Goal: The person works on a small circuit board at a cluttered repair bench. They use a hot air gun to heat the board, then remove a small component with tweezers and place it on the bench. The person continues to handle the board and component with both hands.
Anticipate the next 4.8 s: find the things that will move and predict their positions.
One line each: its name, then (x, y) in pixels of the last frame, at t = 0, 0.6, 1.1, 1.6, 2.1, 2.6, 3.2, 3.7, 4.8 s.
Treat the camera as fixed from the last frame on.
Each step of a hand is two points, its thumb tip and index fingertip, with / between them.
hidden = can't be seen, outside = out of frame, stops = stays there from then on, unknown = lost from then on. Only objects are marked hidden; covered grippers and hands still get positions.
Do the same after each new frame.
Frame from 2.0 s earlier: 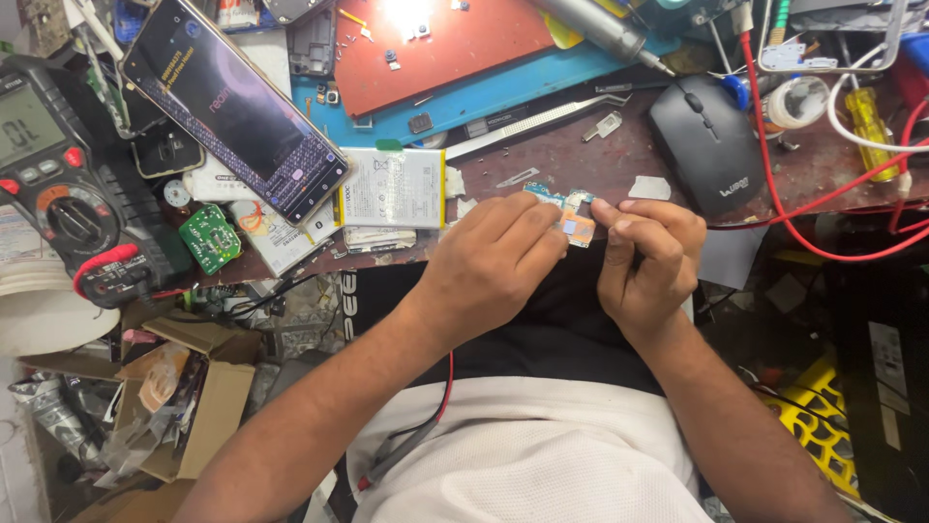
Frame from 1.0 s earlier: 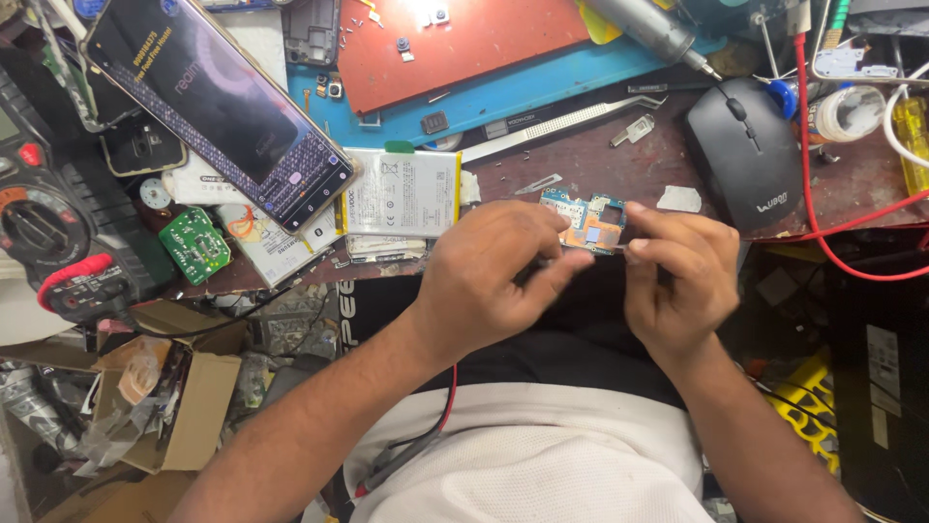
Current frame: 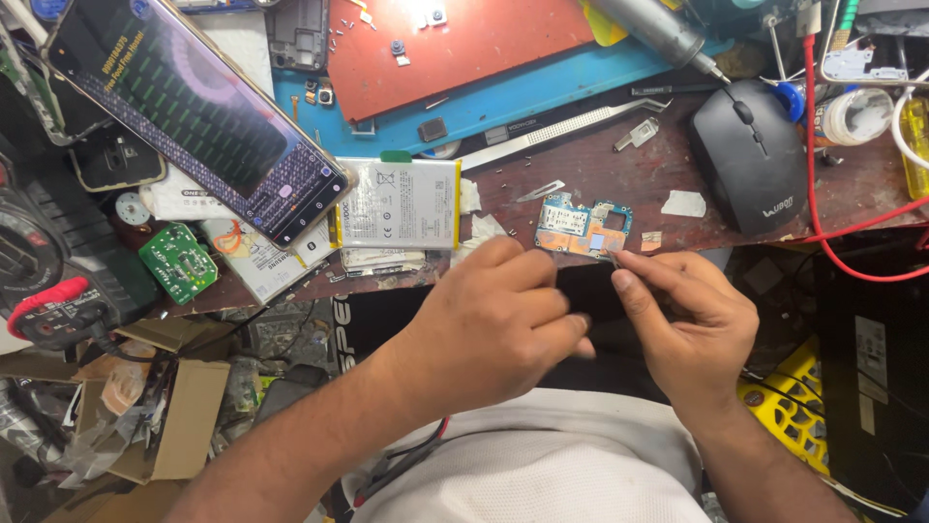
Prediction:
small phone circuit board: (584, 228) (575, 255) (559, 253) (564, 262) (575, 271) (571, 260) (564, 254) (569, 251) (553, 250)
thin metal pry blade: (610, 260) (590, 285) (576, 285) (580, 292) (580, 299) (602, 287) (607, 282) (611, 279) hidden
left hand: (585, 355)/(563, 333) (567, 301)/(552, 225) (553, 295)/(534, 222) (558, 309)/(530, 239) (574, 316)/(553, 249) (586, 310)/(565, 294) (573, 290)/(566, 281) (579, 299)/(563, 292) (567, 297)/(559, 305)
right hand: (620, 277)/(626, 249) (599, 303)/(602, 279) (585, 303)/(585, 282) (583, 311)/(581, 294) (596, 311)/(582, 308) (625, 277)/(630, 270) (619, 284)/(636, 278) (620, 279)/(641, 278) (616, 289)/(636, 286)

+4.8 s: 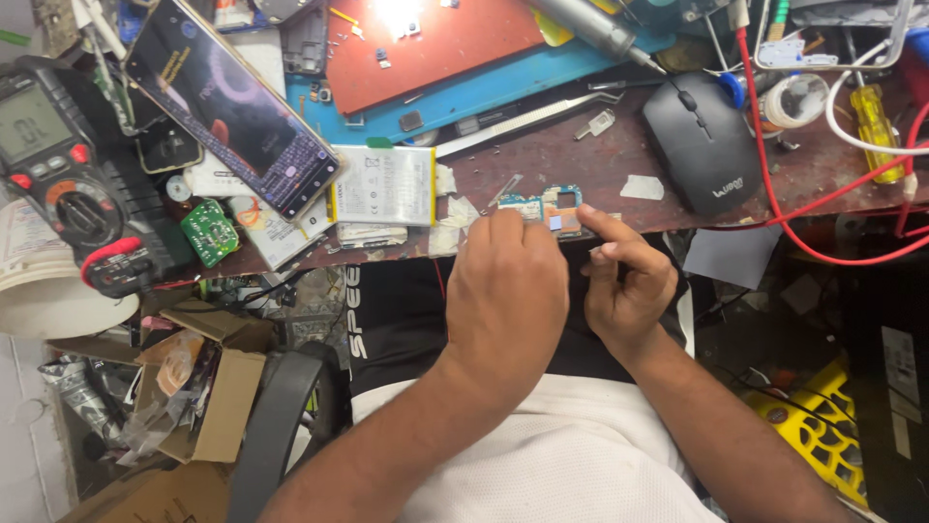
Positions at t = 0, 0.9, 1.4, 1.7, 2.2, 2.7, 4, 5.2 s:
small phone circuit board: (540, 214) (547, 208) (540, 211) (543, 211) (550, 203) (560, 197) (549, 207) (550, 204)
left hand: (544, 249)/(536, 256) (546, 223)/(536, 225) (533, 239)/(530, 239) (546, 242)/(538, 249) (568, 237)/(555, 239) (555, 227)/(543, 226) (536, 246)/(534, 233) (540, 247)/(543, 231)
right hand: (596, 247)/(615, 243) (591, 245)/(613, 244) (585, 243)/(609, 244) (597, 233)/(594, 231) (592, 226)/(600, 221) (595, 239)/(605, 230) (592, 231)/(572, 229) (587, 220)/(572, 225)

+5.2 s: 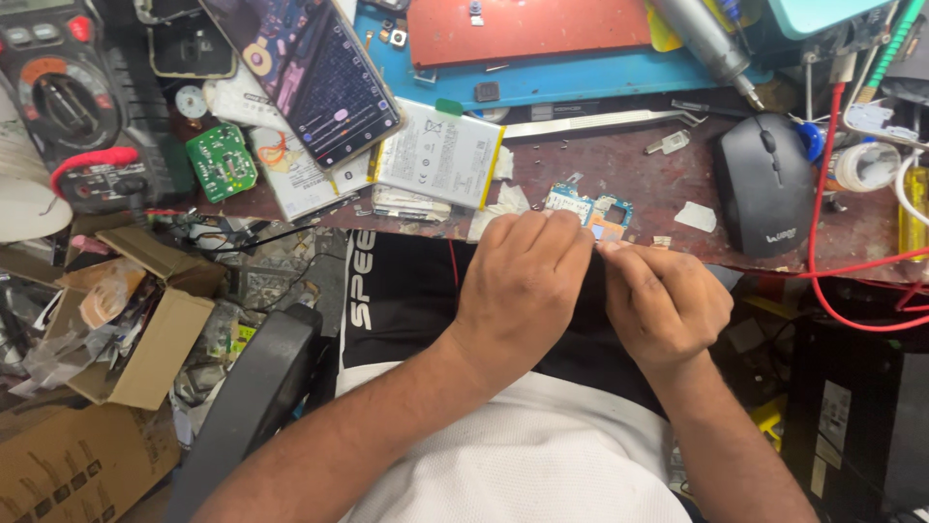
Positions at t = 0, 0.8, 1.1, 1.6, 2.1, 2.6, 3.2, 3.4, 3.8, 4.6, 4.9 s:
small phone circuit board: (588, 215) (590, 213) (596, 210) (600, 217) (594, 217) (577, 217) (587, 232) (581, 243) (586, 244) stops
left hand: (578, 258)/(586, 243) (584, 239)/(575, 246) (582, 233)/(579, 238) (583, 212)/(576, 213) (575, 206)/(563, 206) (574, 310)/(525, 307) (597, 271)/(598, 192) (567, 240)/(595, 185) (581, 250)/(594, 190) (578, 237)/(598, 189) (585, 249)/(599, 194)
right hand: (623, 239)/(613, 242) (628, 224)/(639, 223) (621, 224)/(628, 222) (620, 221)/(632, 223) (620, 209)/(634, 208) (640, 240)/(654, 226) (613, 255)/(625, 242) (610, 253)/(620, 245) (609, 251)/(622, 247) (619, 246)/(626, 233) (650, 233)/(661, 219)

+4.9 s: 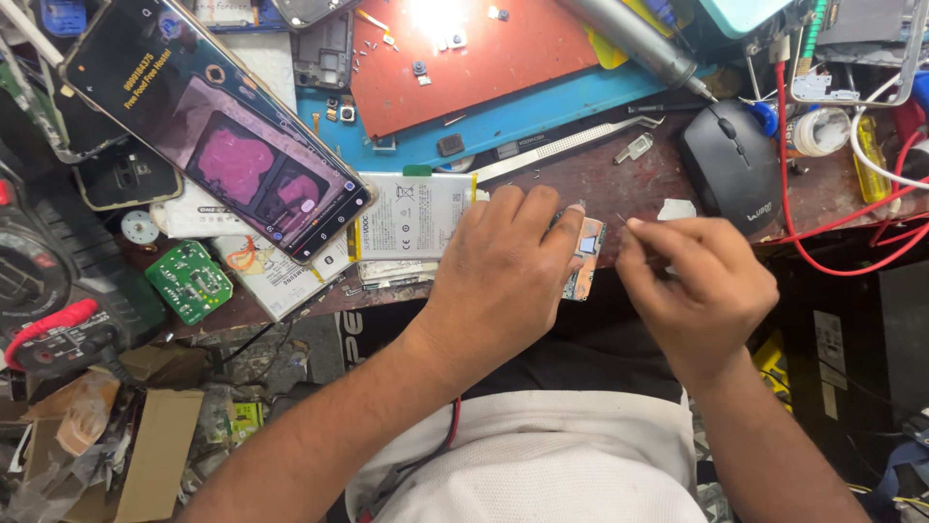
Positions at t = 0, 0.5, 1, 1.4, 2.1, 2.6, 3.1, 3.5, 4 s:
small phone circuit board: (579, 256) (573, 254) (568, 253) (563, 251) (555, 247) (555, 231) (565, 231) (576, 253) (618, 289)
thin metal pry blade: hidden (591, 291) hidden hidden hidden hidden (619, 237) (603, 251) (641, 282)
left hand: (578, 265)/(577, 209) (585, 246)/(578, 249) (568, 243)/(569, 228) (584, 240)/(577, 224) (559, 226)/(559, 205) (521, 218)/(520, 220) (586, 286)/(561, 174) (573, 296)/(576, 200) (642, 318)/(608, 226)
right hand: (633, 232)/(642, 219) (598, 282)/(619, 285) (580, 280)/(597, 283) (565, 281)/(593, 279) (560, 273)/(578, 278) (563, 265)/(580, 268) (625, 251)/(638, 232) (622, 263)/(617, 247) (657, 292)/(651, 297)

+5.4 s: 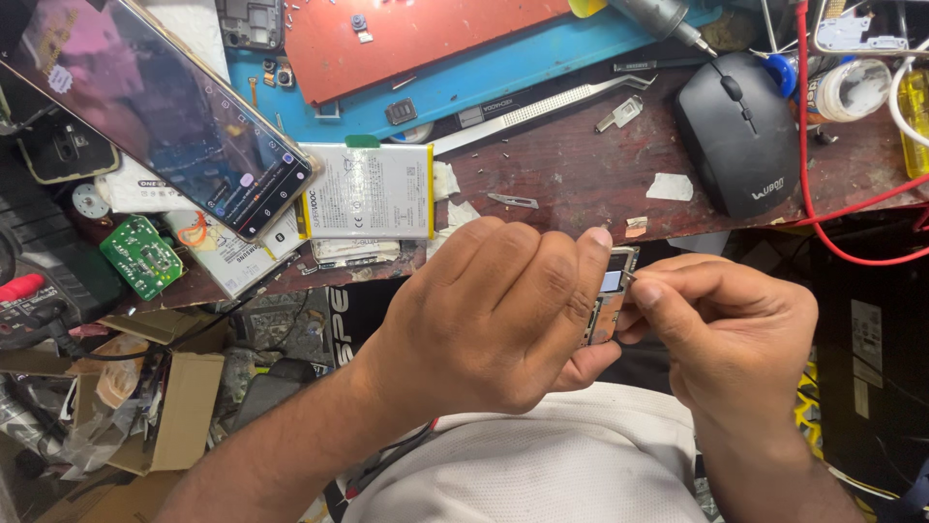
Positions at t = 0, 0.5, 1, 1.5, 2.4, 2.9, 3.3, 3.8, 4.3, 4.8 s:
small phone circuit board: (604, 296) (603, 302) (604, 301) (616, 284) (586, 332) (632, 408) (672, 475) (709, 499) (716, 506) (697, 496)
small pale blue square component: (611, 280) (611, 280) (611, 280) (647, 281) (707, 282) (739, 377) (751, 478) hidden hidden hidden
left hand: (633, 323)/(593, 223) (621, 342)/(598, 234) (619, 338)/(597, 243) (580, 313)/(585, 254) (619, 404)/(579, 250) (658, 477)/(609, 309) (602, 397)/(591, 422) (608, 414)/(584, 462) (633, 442)/(605, 465) (587, 421)/(576, 462)
right hand: (648, 285)/(643, 287) (638, 292)/(639, 295) (640, 289)/(640, 289) (627, 297)/(636, 286) (703, 274)/(727, 294) (766, 380)/(758, 396) (779, 485)/(779, 473) outside/(808, 515) outside/(825, 510) (781, 514)/(796, 501)

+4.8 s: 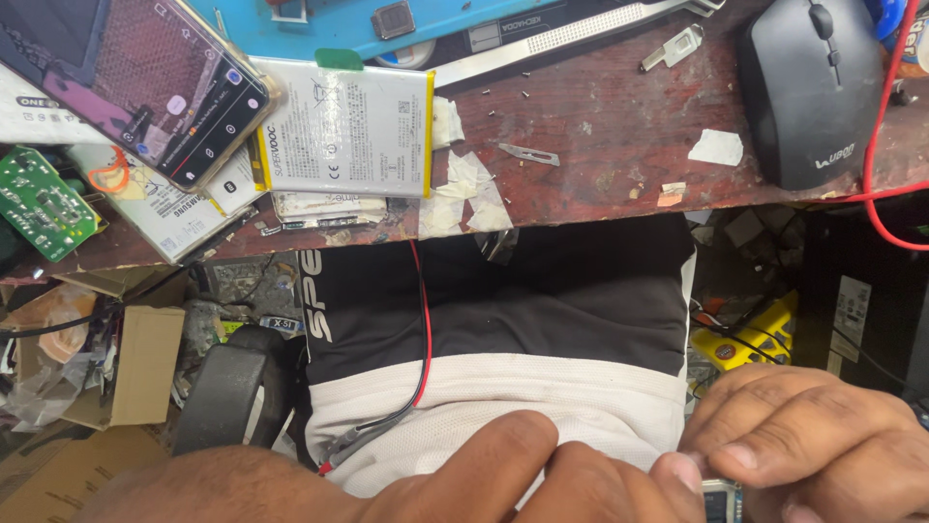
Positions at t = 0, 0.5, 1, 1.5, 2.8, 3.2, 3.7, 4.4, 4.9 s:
small phone circuit board: (720, 504) (719, 512) (700, 507) (692, 499) (698, 498) (705, 496) (713, 497) (629, 371) (614, 364)
small pale blue square component: hidden hidden hidden (754, 516) hidden hidden outside (738, 495) (692, 475)
left hand: (611, 427)/(595, 473) (613, 436)/(591, 486) (622, 427)/(584, 487) (608, 424)/(581, 501) (617, 424)/(583, 495) (639, 426)/(602, 473) (666, 426)/(627, 449) (525, 387)/(668, 353) (520, 385)/(656, 350)
right hand: (797, 516)/(811, 501) outside/(805, 510) (782, 516)/(813, 505) (778, 514)/(778, 505) outside/(812, 507) (798, 514)/(813, 506) outside/(817, 510) (798, 459)/(784, 459) (683, 453)/(726, 451)

